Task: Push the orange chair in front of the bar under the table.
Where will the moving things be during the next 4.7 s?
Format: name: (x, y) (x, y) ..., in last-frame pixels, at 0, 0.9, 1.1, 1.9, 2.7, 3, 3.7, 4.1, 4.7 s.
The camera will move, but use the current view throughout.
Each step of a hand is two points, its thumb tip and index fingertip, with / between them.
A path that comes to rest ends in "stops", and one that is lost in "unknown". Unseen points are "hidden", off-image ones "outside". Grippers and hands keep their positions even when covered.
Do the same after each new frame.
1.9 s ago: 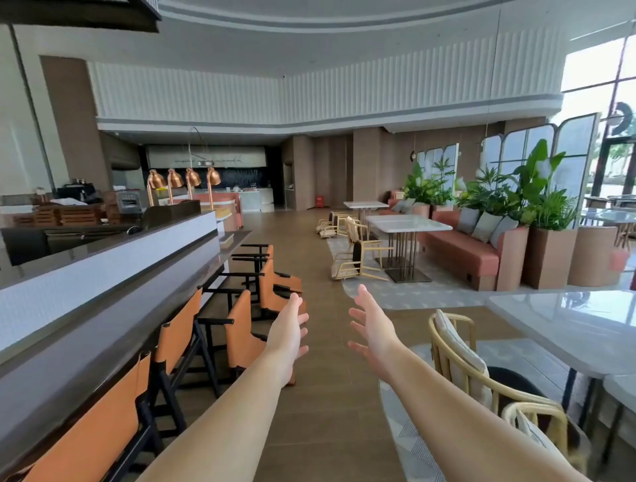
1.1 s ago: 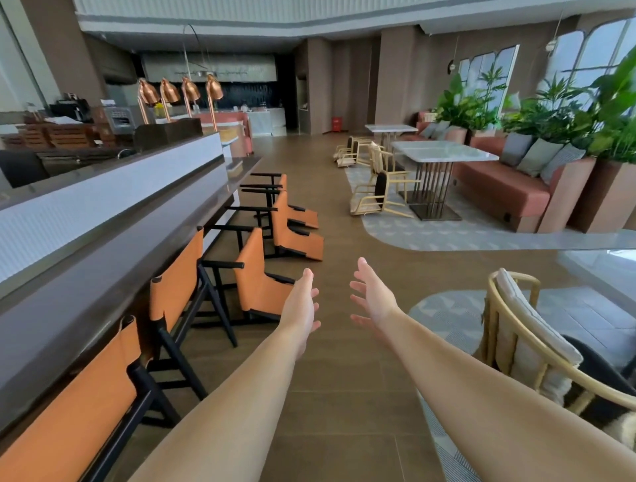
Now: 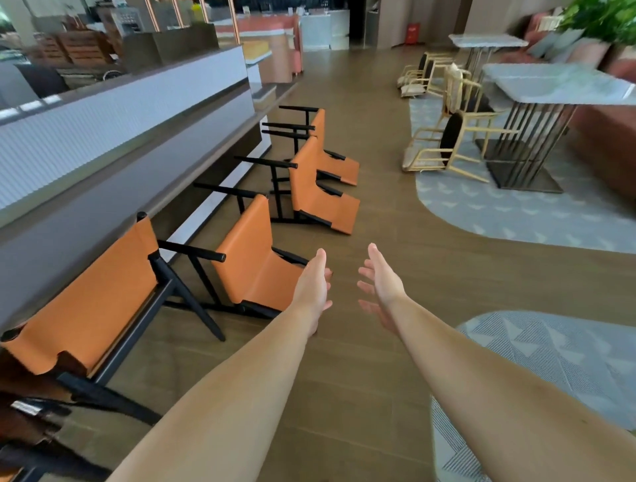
orange leather chair with black frame: (255, 266) (255, 266) (255, 266) (255, 266) (255, 266) (255, 266) (263, 278) (261, 276) (262, 249)
left hand: (320, 251)/(324, 254) (324, 177)/(325, 185) (330, 169)/(328, 179) (305, 178)/(303, 191) (309, 250)/(308, 250) (316, 288)/(319, 289) (314, 303)/(319, 303) (313, 302)/(318, 303) (318, 263)/(307, 260)
right hand: (369, 246)/(362, 261) (351, 165)/(346, 182) (357, 156)/(351, 173) (320, 162)/(319, 180) (311, 245)/(313, 255) (317, 279)/(320, 287) (326, 298)/(314, 295) (321, 293)/(309, 294) (317, 251)/(314, 257)

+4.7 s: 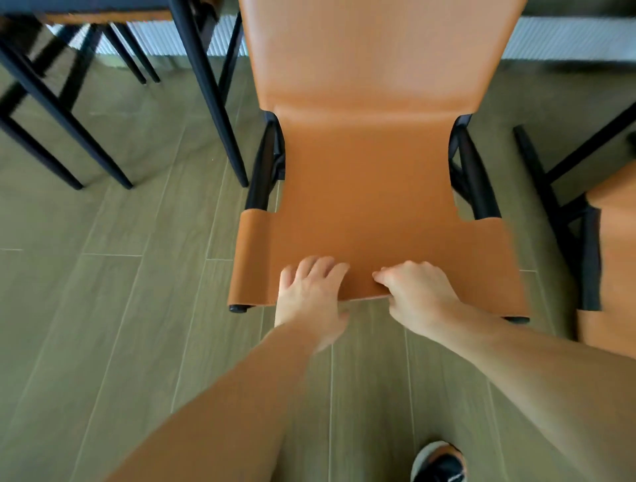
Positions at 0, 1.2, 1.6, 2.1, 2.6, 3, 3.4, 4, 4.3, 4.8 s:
orange leather chair with black frame: (368, 139) outside outside outside outside outside outside outside outside outside
left hand: (348, 300)/(349, 262) outside outside outside outside outside outside outside outside outside
right hand: (398, 288)/(379, 283) outside outside outside outside outside outside outside outside outside

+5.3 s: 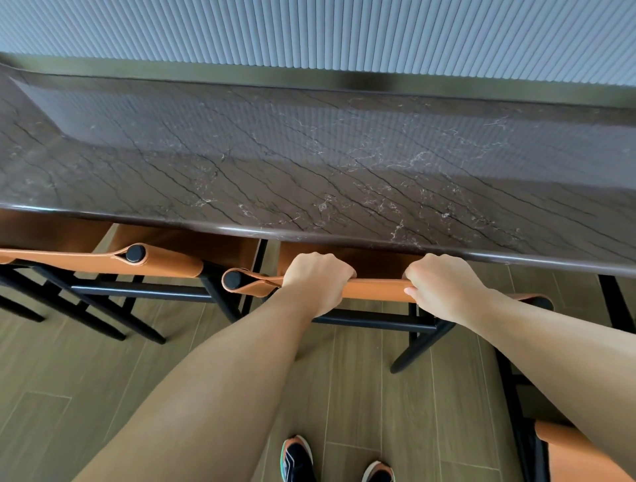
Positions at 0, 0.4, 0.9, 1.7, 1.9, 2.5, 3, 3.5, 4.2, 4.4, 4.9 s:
orange leather chair with black frame: (370, 286) (367, 284) (367, 284) (361, 283) (360, 284) (359, 288) (237, 200) stops
left hand: (343, 273)/(359, 266) (338, 263)/(353, 255) (339, 267)/(352, 264) (336, 269)/(343, 264) (341, 273)/(340, 271) (347, 285)/(343, 285) (424, 328)/(420, 286) outside unknown
right hand: (403, 281)/(404, 279) (394, 273)/(398, 272) (399, 275)/(400, 270) (393, 276)/(390, 272) (385, 282)/(386, 278) (384, 293)/(387, 299) (468, 359)/(461, 332) outside unknown

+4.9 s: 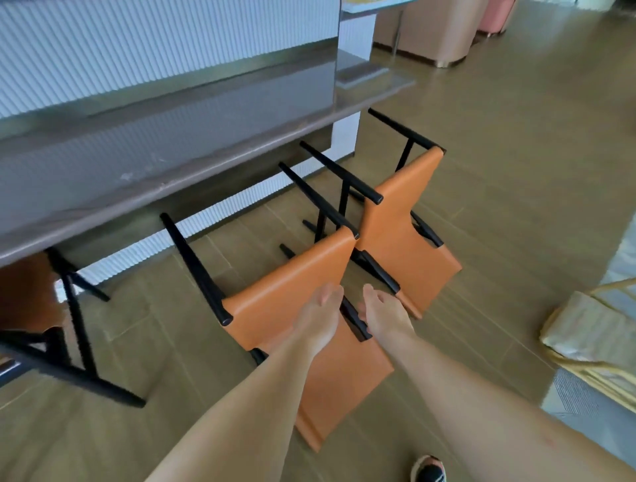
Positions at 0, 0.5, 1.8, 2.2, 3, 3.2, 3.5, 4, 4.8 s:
orange leather chair with black frame: (303, 318) (303, 318) (303, 318) (303, 318) (303, 318) (305, 328) (305, 327) (304, 325) (314, 273)
left hand: (338, 282)/(327, 279) (362, 285)/(344, 284) (345, 372)/(334, 367) (354, 398)/(339, 379) (351, 406)/(342, 381) (352, 408)/(347, 383) (355, 408)/(349, 384) (342, 413)/(335, 388) (350, 359)/(356, 358)
right hand: (369, 284)/(359, 308) (377, 271)/(369, 288) (350, 349)/(353, 361) (346, 381)/(340, 365) (358, 403)/(343, 379) (362, 395)/(345, 377) (362, 393)/(345, 379) (362, 393)/(347, 380) (387, 325)/(392, 330)

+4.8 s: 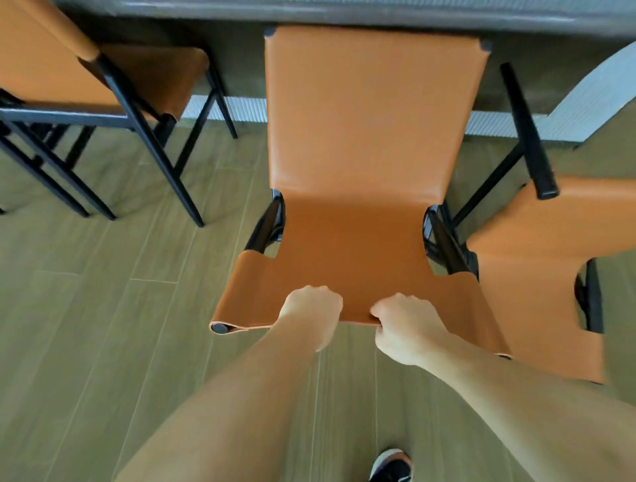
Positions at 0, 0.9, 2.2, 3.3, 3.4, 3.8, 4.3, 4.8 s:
orange leather chair with black frame: (360, 194) (361, 150) (361, 130) (361, 119) (360, 118) (365, 122) stops
left hand: (311, 311)/(320, 317) (333, 142)/(350, 143) (354, 72)/(357, 87) (357, 22)/(361, 30) (356, 19)/(361, 27) (356, 15)/(359, 25) outside/(357, 9) outside
right hand: (389, 323)/(387, 332) (403, 143)/(391, 153) (398, 82)/(403, 95) (397, 23)/(393, 29) (395, 21)/(392, 27) (390, 16)/(388, 24) (385, 6)/(385, 13) outside/(381, 5)

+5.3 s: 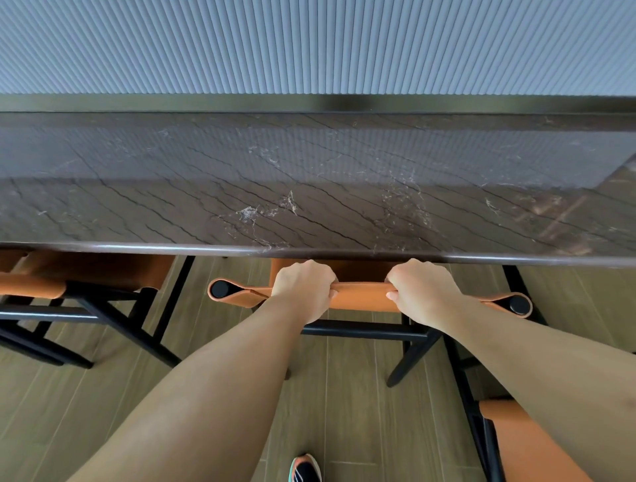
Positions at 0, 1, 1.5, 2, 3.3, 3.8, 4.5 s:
orange leather chair with black frame: (360, 295) (330, 268) stops
left hand: (334, 279)/(337, 273) (510, 295)/(485, 269) outside/(613, 396) outside outside outside outside
right hand: (383, 285)/(383, 278) (552, 300)/(537, 296) outside outside outside outside outside

